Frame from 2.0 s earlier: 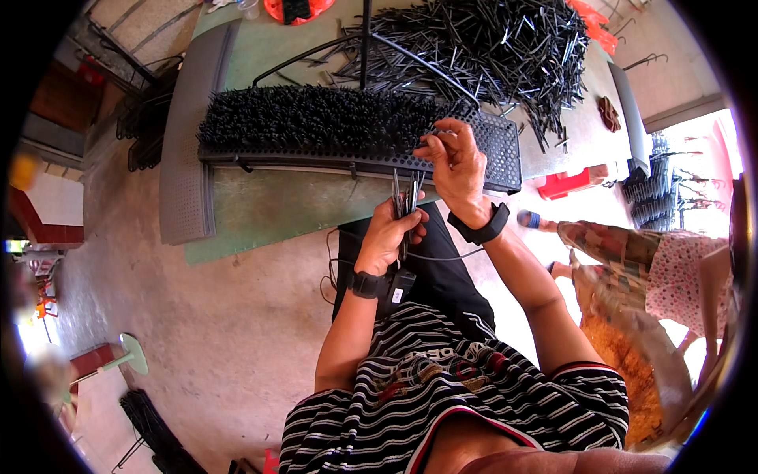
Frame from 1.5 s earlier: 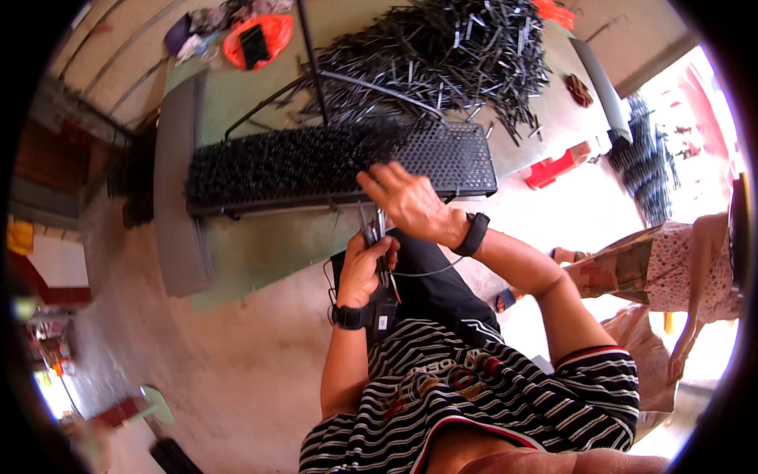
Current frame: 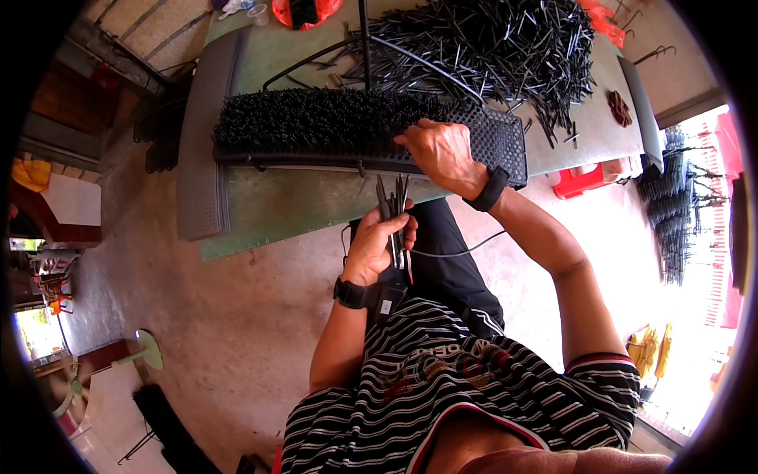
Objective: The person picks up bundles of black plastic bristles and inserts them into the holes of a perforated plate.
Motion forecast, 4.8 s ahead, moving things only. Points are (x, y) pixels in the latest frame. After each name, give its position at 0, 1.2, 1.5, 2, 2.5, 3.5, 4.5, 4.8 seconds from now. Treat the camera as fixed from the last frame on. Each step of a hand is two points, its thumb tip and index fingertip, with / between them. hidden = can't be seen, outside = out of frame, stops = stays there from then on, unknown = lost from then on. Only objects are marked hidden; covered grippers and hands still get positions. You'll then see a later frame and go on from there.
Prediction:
bundle of black plastic bristles: (393, 213) (430, 249) (442, 207) (436, 167) (454, 172) (435, 170) stops
left hand: (406, 214)/(410, 204) (448, 231)/(454, 234) (427, 180)/(452, 213) (447, 160)/(452, 165) (471, 178)/(470, 179) (451, 167)/(452, 166) (454, 167)/(451, 163) (454, 165)/(450, 160)
right hand: (405, 139)/(408, 139) (451, 228)/(452, 216) (461, 220)/(458, 204) (446, 200)/(455, 185) (471, 136)/(468, 146) (468, 101)/(467, 96) (475, 101)/(476, 94) (467, 113)/(471, 111)

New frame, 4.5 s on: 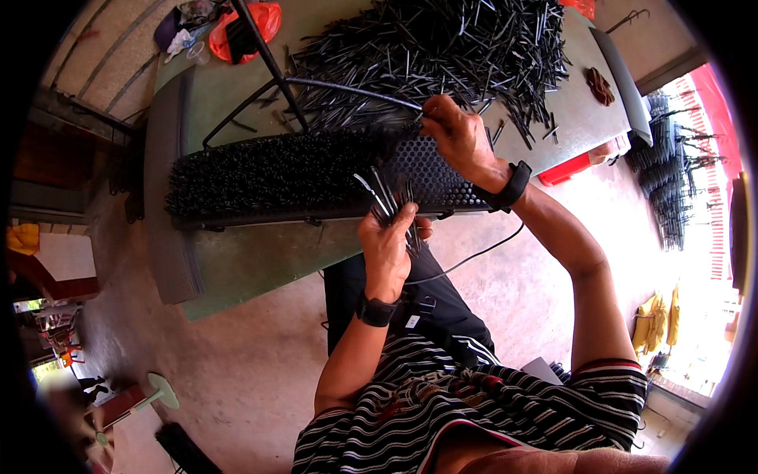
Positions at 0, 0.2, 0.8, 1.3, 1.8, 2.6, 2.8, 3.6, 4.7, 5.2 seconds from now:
bundle of black plastic bristles: (396, 209) (394, 207) (403, 205) (401, 201) (411, 199) (418, 196) (422, 196) (417, 196) (423, 203) (427, 209)
left hand: (412, 205)/(409, 200) (411, 203)/(407, 196) (422, 203)/(418, 196) (422, 196)/(418, 190) (427, 195)/(424, 184) (430, 191)/(429, 182) (436, 190)/(434, 183) (426, 194)/(428, 194) (439, 204)/(434, 194) (441, 201)/(436, 189)
right hand: (429, 121)/(429, 112) (420, 138)/(425, 132) (446, 116)/(446, 105) (427, 156)/(432, 149) (454, 108)/(461, 99) (431, 160)/(435, 165) (451, 148)/(449, 143) (447, 122)/(450, 120) (447, 157)/(447, 171) (447, 168)/(439, 172)

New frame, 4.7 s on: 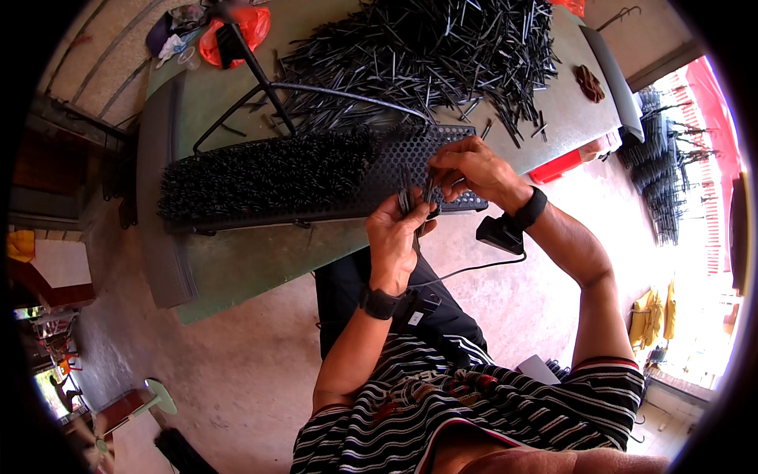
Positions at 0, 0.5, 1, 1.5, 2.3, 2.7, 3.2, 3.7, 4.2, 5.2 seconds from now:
left hand: (426, 204)/(421, 194) (428, 201)/(422, 189) (430, 202)/(429, 190) (422, 200)/(420, 191) (428, 200)/(427, 188) (429, 202)/(428, 189) (426, 209)/(426, 198) (417, 205)/(416, 197) (414, 203)/(418, 189) (409, 200)/(413, 190)
right hand: (433, 157)/(433, 171) (433, 168)/(426, 172) (456, 113)/(460, 102) (442, 117)/(444, 111) (457, 113)/(460, 104) (440, 137)/(442, 134) (448, 111)/(450, 101) (434, 134)/(423, 124) (444, 222)/(427, 207) (445, 117)/(444, 108)

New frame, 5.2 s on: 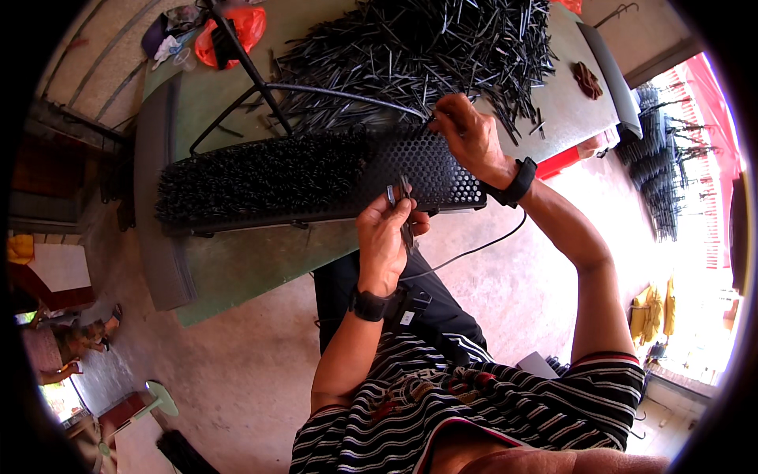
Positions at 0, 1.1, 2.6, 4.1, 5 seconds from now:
bundle of black plastic bristles: (403, 209) (410, 209) (425, 216) hidden hidden
left hand: (407, 199)/(411, 189) (413, 193)/(421, 187) (423, 200)/(434, 187) (426, 239)/(431, 225) (373, 338)/(377, 317)
right hand: (442, 116)/(441, 107) (453, 117)/(453, 108) (456, 120)/(457, 108) (463, 124)/(458, 108) (614, 211)/(612, 198)

